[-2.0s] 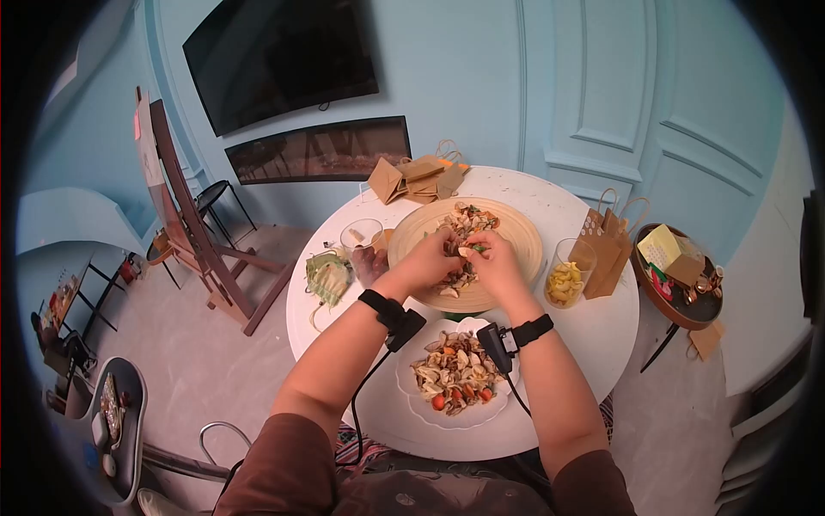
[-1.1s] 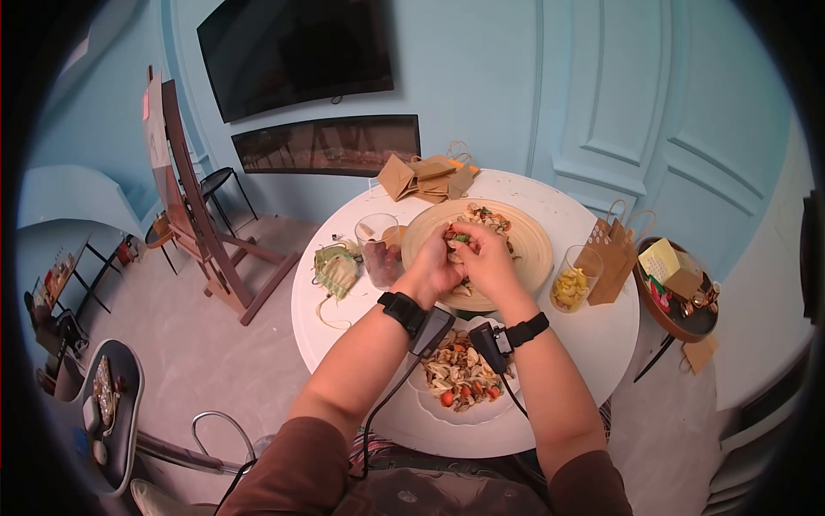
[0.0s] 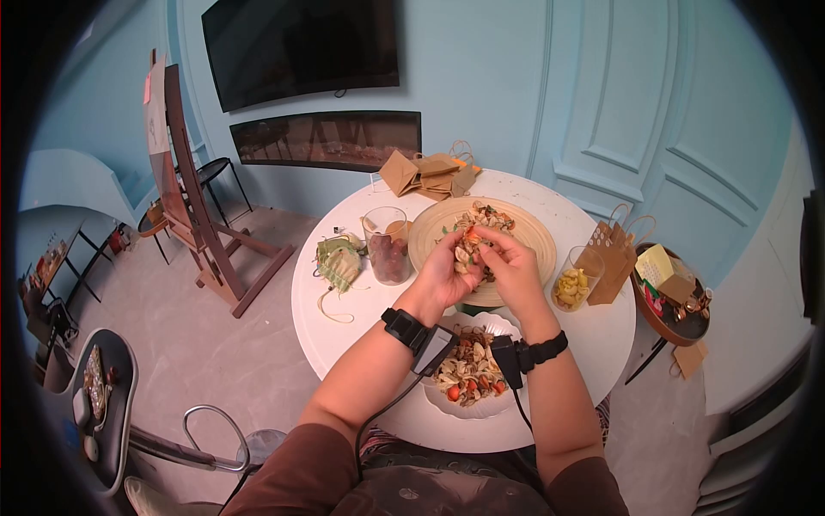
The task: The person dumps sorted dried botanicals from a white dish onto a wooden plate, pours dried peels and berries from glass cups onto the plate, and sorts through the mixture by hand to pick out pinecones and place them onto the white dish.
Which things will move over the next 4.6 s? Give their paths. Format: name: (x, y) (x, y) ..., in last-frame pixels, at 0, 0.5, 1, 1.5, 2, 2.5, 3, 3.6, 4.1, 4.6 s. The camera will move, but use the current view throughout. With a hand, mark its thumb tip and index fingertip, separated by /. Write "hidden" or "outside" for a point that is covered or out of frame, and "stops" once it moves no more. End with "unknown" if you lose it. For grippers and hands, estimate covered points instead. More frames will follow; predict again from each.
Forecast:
handful of mixed dried botanicals: (467, 252) (454, 286) (465, 306) (468, 313) (468, 309) (472, 321) (469, 320) (463, 304) (468, 312) (469, 316)
left hand: (460, 230)/(478, 234) (455, 263)/(462, 277) (471, 283)/(478, 298) (477, 289)/(488, 303) (475, 285)/(494, 299) (484, 292)/(501, 312) (483, 287)/(502, 312) (464, 272)/(490, 289) (473, 278)/(496, 299) (479, 282)/(500, 306)
right hand: (479, 250)/(473, 229) (513, 293)/(507, 282) (501, 315)/(498, 307) (500, 315)/(498, 310) (501, 320)/(500, 314) (490, 321)/(487, 309) (507, 308)/(504, 305) (506, 312)/(506, 315) (489, 325)/(488, 307) (491, 322)/(493, 317)

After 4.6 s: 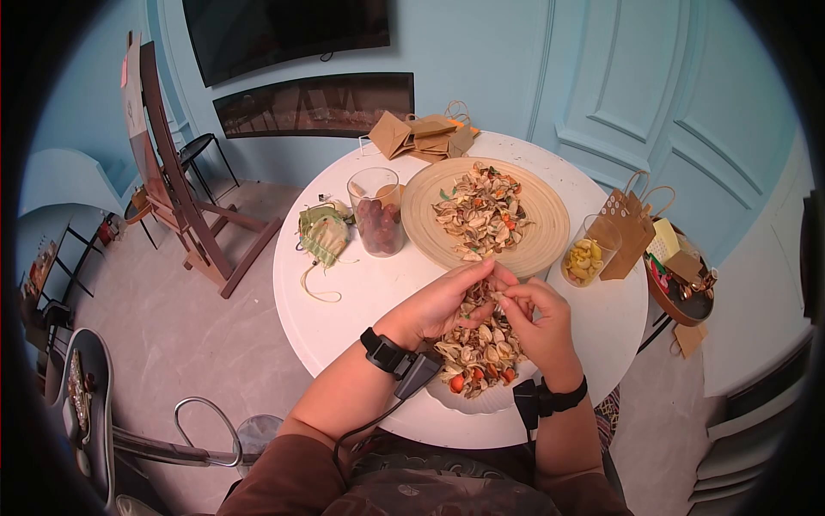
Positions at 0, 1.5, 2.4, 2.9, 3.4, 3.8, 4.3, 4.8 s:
right hand: (502, 302)/(504, 296) (486, 319)/(489, 311) (487, 324)/(495, 316) (490, 326)/(492, 319) (486, 320)/(488, 300) (489, 316)/(493, 303) (495, 317)/(497, 310) (500, 307)/(506, 291)

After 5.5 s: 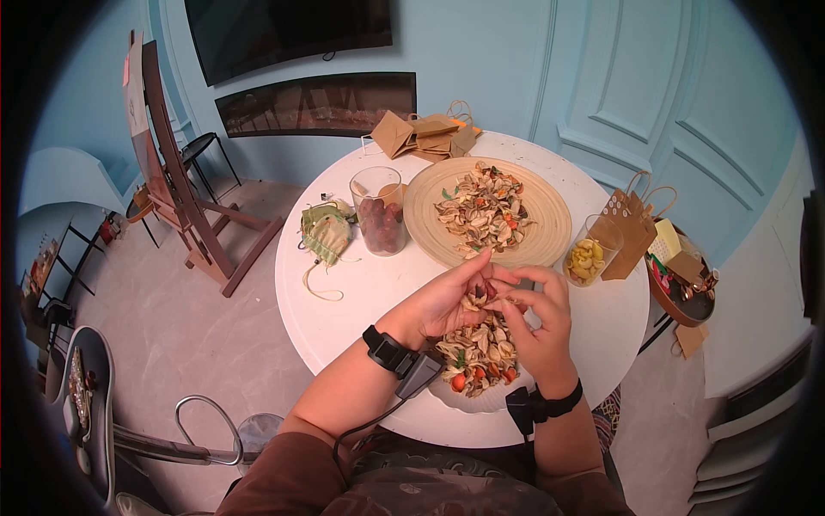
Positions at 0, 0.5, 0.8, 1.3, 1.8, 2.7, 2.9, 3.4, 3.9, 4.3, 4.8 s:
handful of mixed dried botanicals: (478, 297) (477, 298) (476, 301) (476, 300) (473, 302) (475, 308) (473, 309) (472, 312) (473, 316) hidden hidden
left hand: (479, 245)/(515, 276) (478, 243)/(513, 273) (481, 245)/(517, 276) (480, 246)/(516, 277) (480, 246)/(513, 278) (490, 252)/(521, 290) (487, 252)/(518, 291) (486, 253)/(519, 291) (486, 254)/(518, 284) (498, 262)/(524, 287) (539, 343)/(520, 325)
right hand: (503, 307)/(506, 295) (494, 309)/(497, 287) (493, 307)/(497, 289) (501, 302)/(507, 290) (489, 318)/(491, 301) (493, 311)/(495, 303) (496, 314)/(492, 302) (497, 323)/(498, 312) (476, 326)/(483, 304) (478, 329)/(486, 318) (552, 301)/(559, 306)

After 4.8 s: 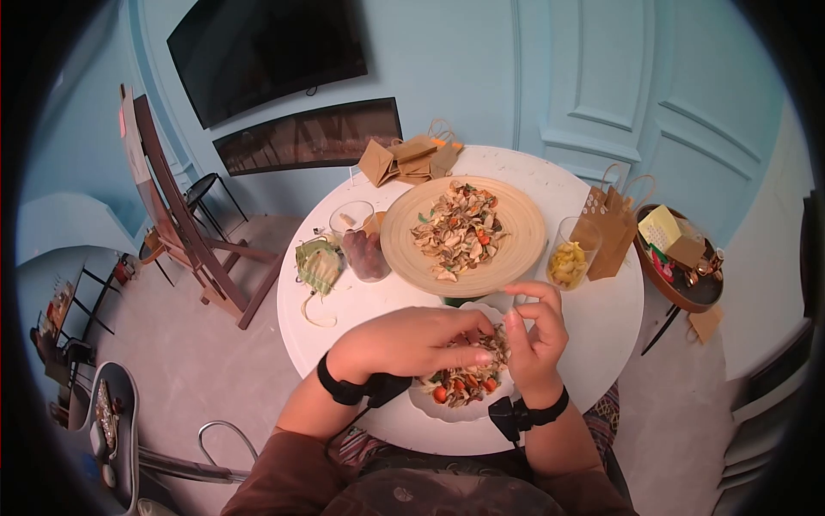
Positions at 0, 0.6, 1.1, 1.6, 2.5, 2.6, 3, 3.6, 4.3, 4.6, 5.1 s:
handful of mixed dried botanicals: hidden hidden hidden hidden hidden hidden hidden hidden (464, 219) (449, 204) (435, 232)
left hand: (489, 355)/(479, 339) (495, 190)/(486, 181) (495, 210)/(485, 208) (498, 231)/(489, 208) (478, 232)/(483, 218) (477, 226)/(480, 214) (474, 259)/(477, 225) (479, 248)/(475, 225) (475, 229)/(466, 216) (458, 201)/(445, 206) (437, 202)/(445, 218)
right hand: (506, 314)/(514, 318) (490, 309)/(497, 289) (469, 320)/(485, 284) (466, 324)/(485, 288) stops

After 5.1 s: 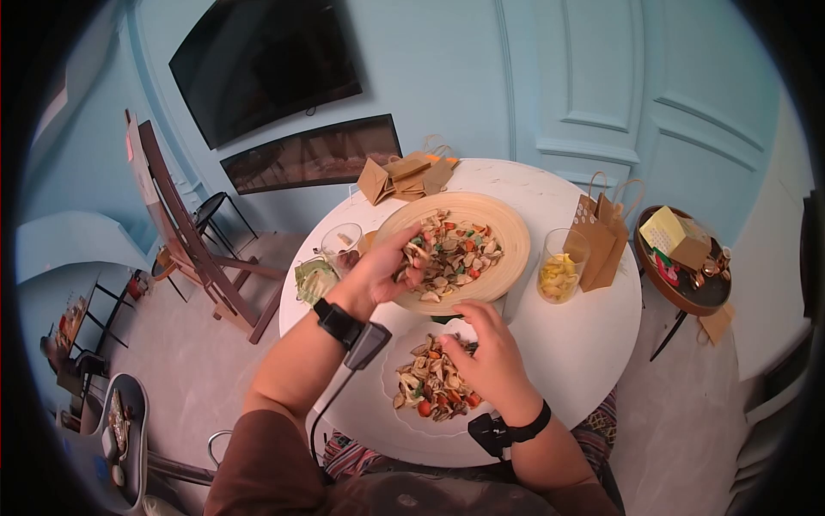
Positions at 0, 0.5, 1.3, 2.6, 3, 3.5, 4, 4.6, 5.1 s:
handful of mixed dried botanicals: (415, 253) (428, 336) (423, 345) (418, 338) stops
left hand: (416, 223)/(424, 238) (433, 299)/(452, 322) (430, 309)/(458, 340) (425, 306)/(444, 316) (432, 314)/(450, 326) (428, 305)/(452, 321) (428, 301)/(456, 317) (430, 305)/(454, 324) (423, 300)/(451, 320)
right hand: (445, 338)/(460, 309) (442, 339)/(442, 321) (439, 338)/(440, 316) (441, 338)/(441, 319) (442, 337)/(439, 319) (442, 345)/(442, 336) (435, 349)/(432, 334) (450, 333)/(453, 325) (450, 345)/(452, 345)

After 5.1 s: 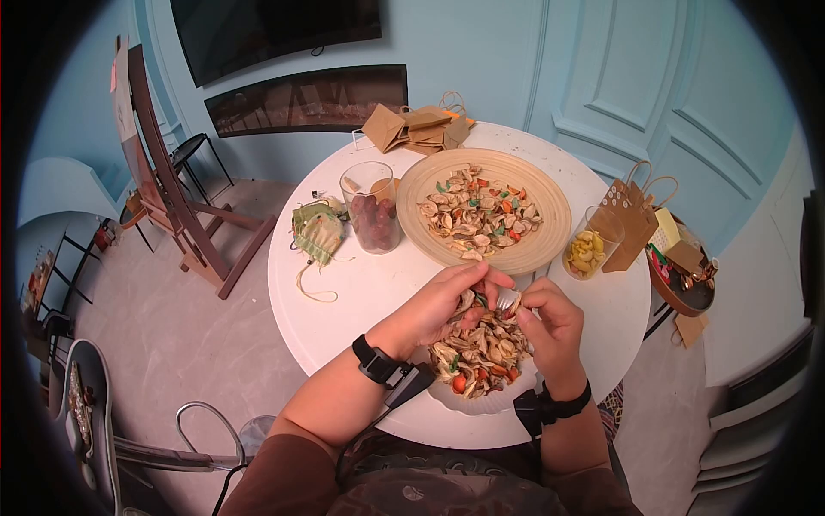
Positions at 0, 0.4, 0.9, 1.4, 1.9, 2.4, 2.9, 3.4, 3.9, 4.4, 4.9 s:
left hand: (481, 258)/(507, 285) (482, 259)/(508, 285) (483, 259)/(508, 285) (484, 259)/(513, 284) (485, 262)/(515, 286) (484, 262)/(509, 290) (489, 282)/(511, 288) (490, 283)/(510, 286) (487, 277)/(508, 283) (486, 271)/(509, 283) (484, 267)/(508, 284)
right hand: (516, 312)/(517, 313) (517, 311)/(517, 313) (510, 310)/(516, 309) (490, 314)/(490, 286) (492, 314)/(497, 299) (500, 305)/(506, 296) (511, 302)/(516, 293) (492, 313)/(494, 300) (502, 307)/(508, 299) (496, 313)/(496, 295) (497, 318)/(502, 304)

